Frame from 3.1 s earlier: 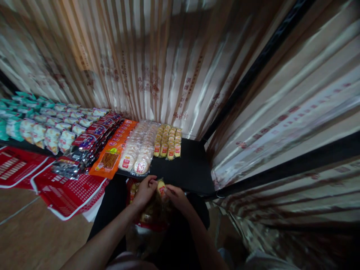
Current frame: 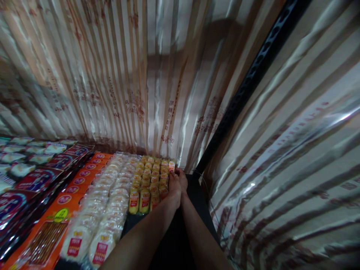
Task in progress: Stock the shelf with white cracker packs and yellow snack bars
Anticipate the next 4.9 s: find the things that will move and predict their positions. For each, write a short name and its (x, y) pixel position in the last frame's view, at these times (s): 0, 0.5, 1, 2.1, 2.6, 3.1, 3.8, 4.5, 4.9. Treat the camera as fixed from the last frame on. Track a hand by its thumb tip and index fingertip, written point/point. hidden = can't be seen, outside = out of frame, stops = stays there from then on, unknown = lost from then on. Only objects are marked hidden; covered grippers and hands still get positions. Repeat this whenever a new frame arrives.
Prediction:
yellow snack bar with red label: hidden hidden hidden hidden hidden hidden outside outside (180, 231)

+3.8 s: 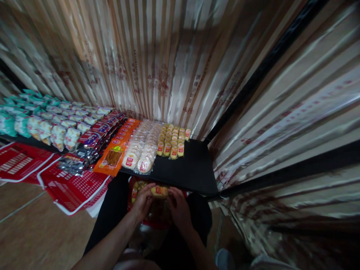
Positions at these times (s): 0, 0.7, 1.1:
yellow snack bar with red label: (160, 191) (179, 176) (193, 164)
left hand: (154, 194)/(155, 185) (178, 182)/(175, 176) (187, 174)/(188, 167)
right hand: (170, 197)/(167, 191) (186, 181)/(188, 176) (193, 169)/(198, 164)

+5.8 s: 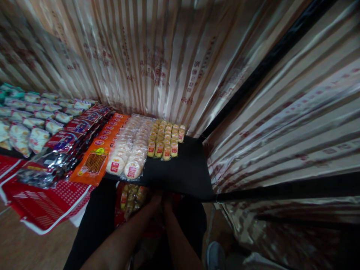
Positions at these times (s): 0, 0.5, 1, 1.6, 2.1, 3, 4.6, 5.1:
yellow snack bar with red label: hidden hidden (153, 199) (158, 197) (182, 175) (188, 141) (182, 137) (182, 140)

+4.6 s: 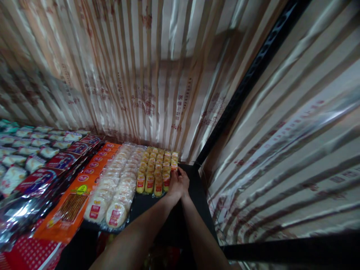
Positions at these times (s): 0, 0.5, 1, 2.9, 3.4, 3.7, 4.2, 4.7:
yellow snack bar with red label: hidden hidden hidden hidden (138, 252) (136, 252) (151, 244) (174, 217)
left hand: (188, 175)/(189, 168) (183, 183)/(184, 174) (174, 209)/(179, 203) (131, 269)/(137, 248) (130, 268)/(137, 259) (131, 269)/(135, 266) (147, 255)/(150, 248) (168, 224)/(171, 219)
right hand: (177, 174)/(175, 169) (180, 181)/(179, 174) (176, 205)/(174, 195) (139, 250)/(135, 245) (140, 258)/(137, 246) (140, 259)/(139, 245) (151, 250)/(154, 232) (174, 226)/(174, 214)

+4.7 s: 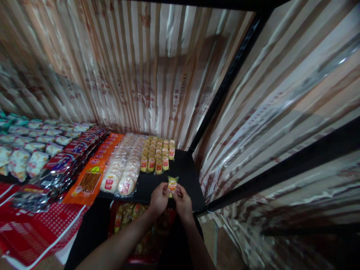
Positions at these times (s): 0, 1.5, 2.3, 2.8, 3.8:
yellow snack bar with red label: (173, 186) (173, 156) stops
left hand: (168, 189)/(170, 187) (177, 165)/(176, 161) (177, 166)/(175, 160) (184, 165)/(184, 159) (161, 207)/(166, 209)
right hand: (173, 191)/(173, 184) (174, 160)/(174, 156) (175, 164)/(173, 158) (176, 163)/(176, 157) (167, 209)/(161, 203)

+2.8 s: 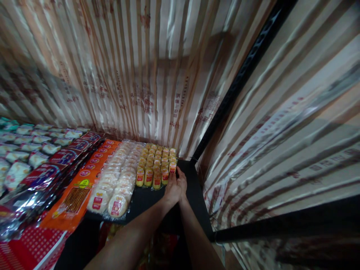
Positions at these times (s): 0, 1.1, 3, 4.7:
left hand: (186, 179)/(185, 171) (157, 236)/(163, 237) unknown
right hand: (176, 176)/(176, 168) (164, 238)/(158, 229) (128, 248)/(129, 243) (138, 260)/(140, 238)

